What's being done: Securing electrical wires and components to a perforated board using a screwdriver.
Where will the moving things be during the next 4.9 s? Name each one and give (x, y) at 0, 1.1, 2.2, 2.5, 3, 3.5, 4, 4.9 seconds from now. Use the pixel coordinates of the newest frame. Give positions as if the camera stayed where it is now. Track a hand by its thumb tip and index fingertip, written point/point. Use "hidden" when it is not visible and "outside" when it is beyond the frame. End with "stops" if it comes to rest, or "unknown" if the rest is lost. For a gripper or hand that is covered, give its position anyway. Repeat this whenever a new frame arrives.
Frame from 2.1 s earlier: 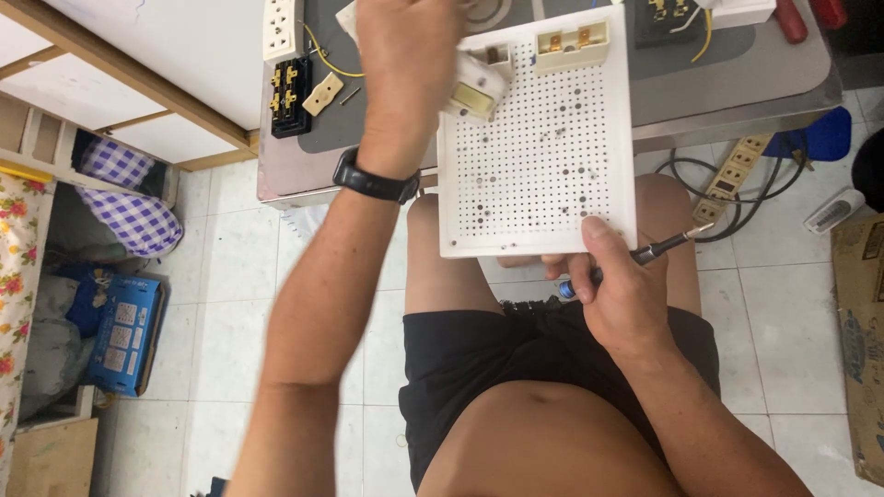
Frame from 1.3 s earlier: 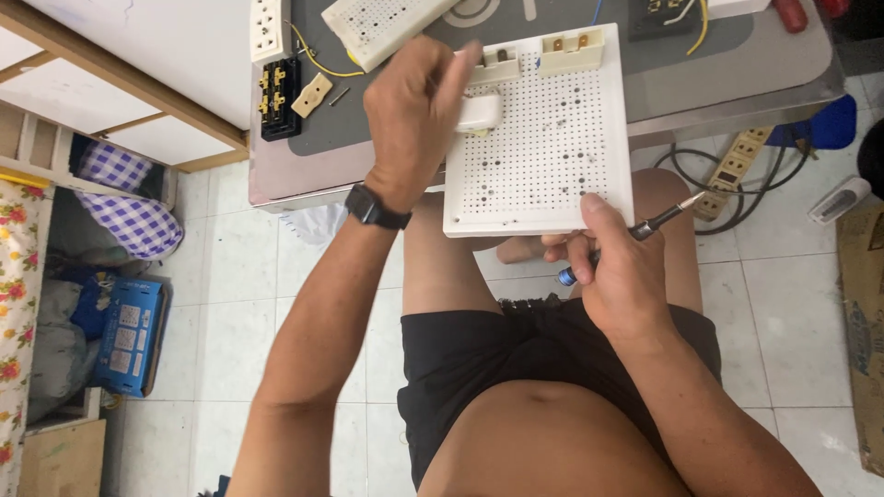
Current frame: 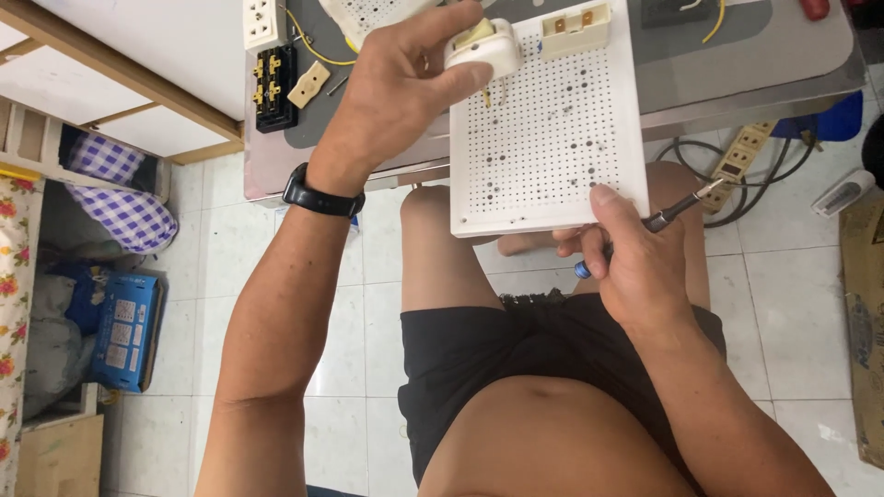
white perforated board with fuse holders: (547, 116) (607, 82) (543, 120) (542, 117) (529, 106) stops
white switch with yellowish rocker: (482, 50) (496, 18) (486, 83) (486, 78) (475, 71) (479, 67) (483, 65) (480, 72)
black screwdriver with blue cap: (649, 225) (764, 254) (649, 214) (647, 207) (639, 193) stops
left hand: (486, 69)/(484, 10) (511, 67)/outside (474, 104)/(477, 69) (475, 97)/(475, 65) (466, 94)/(465, 61) (466, 88)/(469, 59) (472, 84)/(470, 60) (458, 99)/(466, 71)
right hand: (596, 191)/(571, 203) (680, 209)/(640, 240) (599, 181)/(566, 179) (596, 174)/(568, 181) (584, 166)/(565, 192) (585, 169)/(565, 184) (586, 170)/(562, 174) (585, 172)/(567, 200)

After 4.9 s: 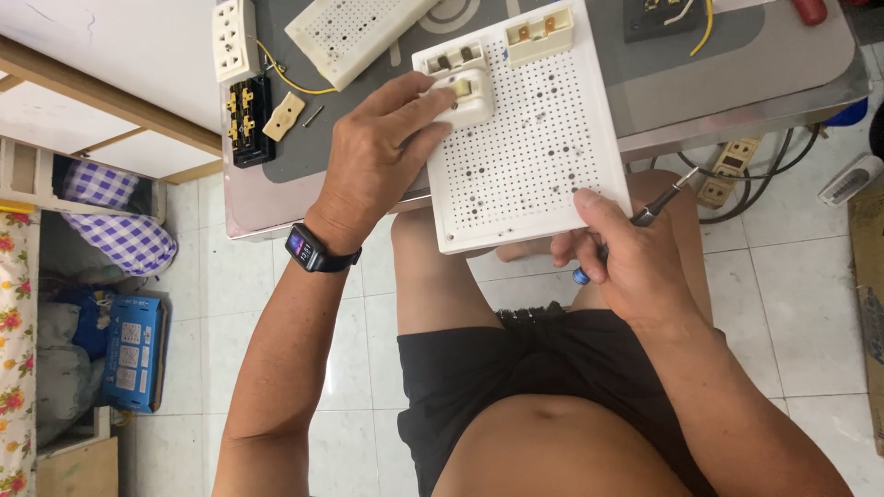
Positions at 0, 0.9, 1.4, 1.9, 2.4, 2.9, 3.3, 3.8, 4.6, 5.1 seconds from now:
white perforated board with fuse holders: (519, 130) (488, 154) (460, 161) (488, 167) (449, 168) (467, 156) (491, 163) (479, 156) (487, 167) (495, 170)
white switch with yellowish rocker: (463, 97) (457, 102) (440, 103) (441, 103) (442, 104) (446, 96) (447, 95) (449, 95) (447, 99) (454, 106)
black screwdriver with blue cap: (639, 221) hidden hidden (305, 139) (270, 61) (466, 26) (434, 89) (490, 135) (593, 219) (588, 234)
left hand: (441, 125)/(448, 97) (481, 116)/(445, 88) (466, 119)/(428, 92) (455, 107)/(441, 79) (455, 125)/(426, 105) (473, 120)/(424, 85) (481, 116)/(446, 88) (467, 121)/(425, 81) (453, 107)/(435, 69) (462, 120)/(442, 82)
right hand: (579, 198)/(561, 226) (614, 369)/(593, 376) (854, 316)/(872, 341) (314, 120)/(322, 129) (291, 71)/(302, 85) (452, 49)/(468, 76) (455, 100)/(442, 96) (582, 186)/(601, 129) (536, 206)/(543, 183) (530, 226)/(534, 220)

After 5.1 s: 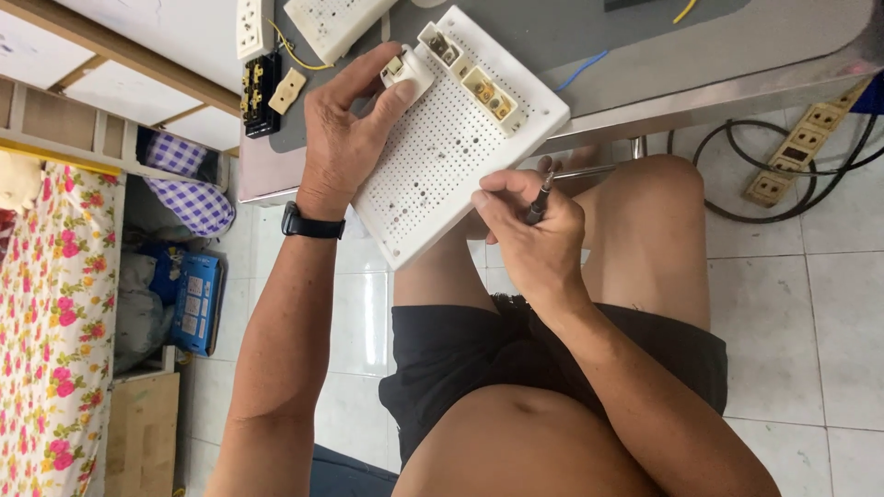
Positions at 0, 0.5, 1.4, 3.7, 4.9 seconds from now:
white perforated board with fuse holders: (445, 138) (453, 137) (452, 145) (430, 144) (419, 142)
white switch with yellowish rocker: (406, 73) (416, 76) (414, 78) (411, 93) (405, 85)
black screwdriver with blue cap: (537, 207) (537, 207) (538, 203) (557, 338) outside
left hand: (410, 87)/(398, 49) (417, 91)/(404, 53) (417, 94)/(406, 53) (417, 94)/(391, 77) (424, 106)/(387, 59)
right hand: (479, 196)/(482, 190) (477, 195)/(484, 192) (480, 195)/(484, 189) (564, 350)/(562, 329) outside

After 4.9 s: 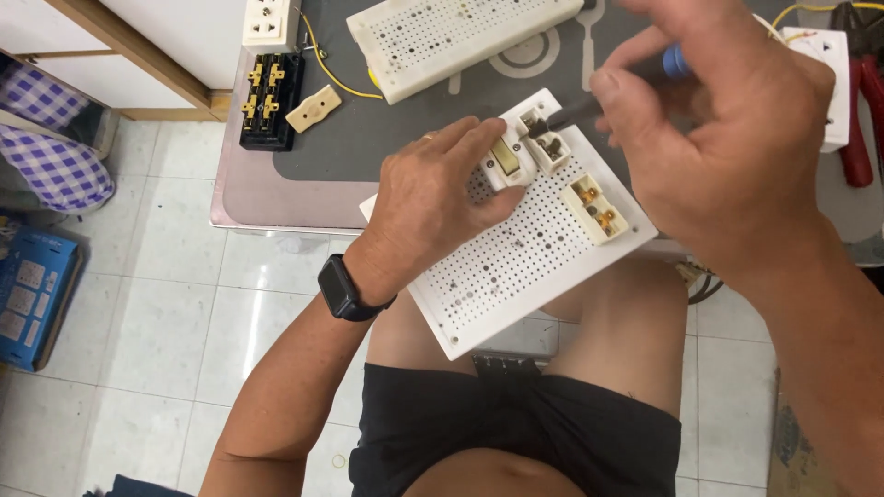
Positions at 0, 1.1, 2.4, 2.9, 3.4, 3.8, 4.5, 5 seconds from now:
black screwdriver with blue cap: (594, 105) (561, 97) (555, 85) (532, 93) (548, 77) (526, 111) (514, 113) (496, 118)
right hand: (616, 62)/outside (578, 62)/(545, 2) (561, 53)/(594, 47) (509, 49)/(531, 27) (537, 28)/(579, 13) (524, 65)/(512, 13) (492, 63)/(496, 45) (465, 80)/(473, 43)

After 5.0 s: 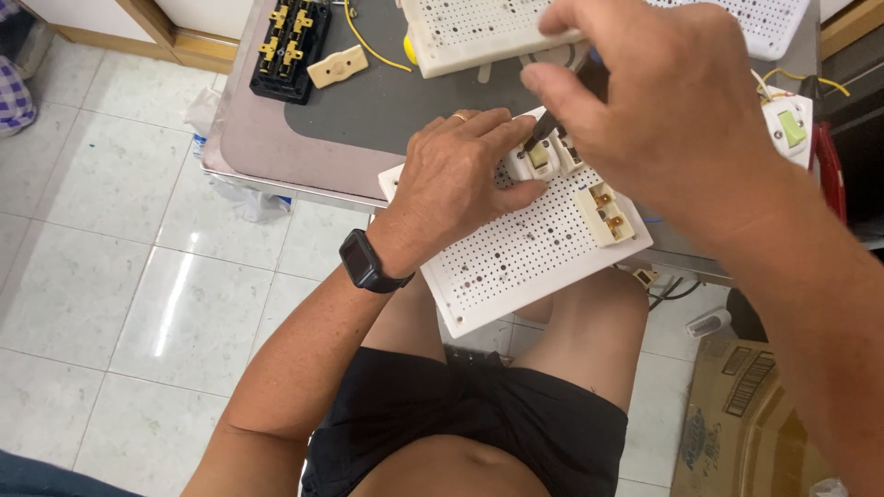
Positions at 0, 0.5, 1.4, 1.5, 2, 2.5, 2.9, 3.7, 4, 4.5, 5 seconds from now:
white perforated board with fuse holders: (514, 217) (512, 218) (515, 217) (513, 217) (514, 219) (518, 219) (534, 220) (604, 226) (591, 205) (583, 198) (598, 189)
white switch with yellowish rocker: (535, 159) (532, 160) (536, 156) (534, 155) (534, 160) (534, 158) (546, 163) (573, 174) (546, 170) stops
black screwdriver with blue cap: (555, 110) (559, 104) (560, 108) (562, 99) (560, 113) (552, 253) (545, 361) (661, 265) (784, 225) (735, 124) (755, 209)
left hand: (538, 184)/(531, 130) (539, 185)/(530, 126) (539, 184)/(530, 128) (540, 185)/(531, 122) (540, 190)/(530, 125) (543, 182)/(535, 122) (535, 194)/(575, 145) (557, 209)/(598, 103) (543, 206)/(546, 103) (567, 199)/(540, 137) (551, 211)/(546, 89)
right hand: (535, 67)/(551, 33) (561, 95)/(579, 76) (606, 63)/(660, 93) (596, 78)/(635, 90) (590, 93)/(618, 93) unknown

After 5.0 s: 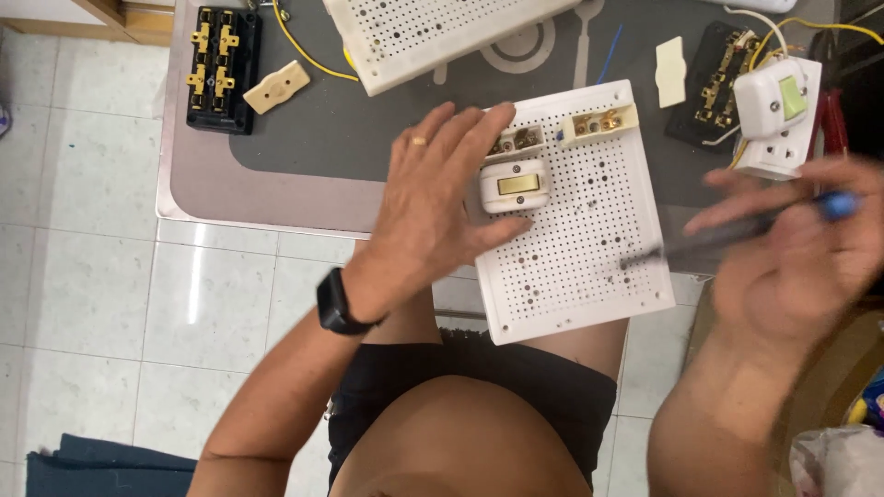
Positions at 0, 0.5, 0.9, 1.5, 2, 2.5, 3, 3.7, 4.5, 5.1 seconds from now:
white perforated board with fuse holders: (569, 210) (563, 208) (567, 209) (582, 207) (546, 203) (537, 201) (533, 199) (561, 206) (541, 205) (580, 236)
white switch with yellowish rocker: (515, 185) (513, 181) (514, 186) (518, 182) (501, 169) (497, 167) (491, 162) (540, 180) (499, 165) (522, 168)
black screwdriver with blue cap: (735, 232) (655, 257) (633, 258) (653, 246) (603, 265) (605, 263) (605, 264) (639, 273) (613, 249) (669, 268)
left hand: (524, 228)/(505, 107) (462, 185)/(560, 165) (478, 213)/(549, 180) (517, 230)/(531, 130) (503, 201)/(477, 149) (503, 200)/(466, 126) (491, 200)/(448, 127) (388, 197)/(413, 184) (497, 196)/(483, 134) (504, 184)/(508, 147)
right hand: (787, 202)/(799, 170) (691, 230)/(695, 198) (663, 235)/(664, 203) (696, 224)/(695, 183) (642, 244)/(653, 211) (648, 244)/(660, 211) (648, 244)/(660, 209) (683, 249)/(697, 213) (644, 228)/(657, 199) (724, 252)/(720, 239)

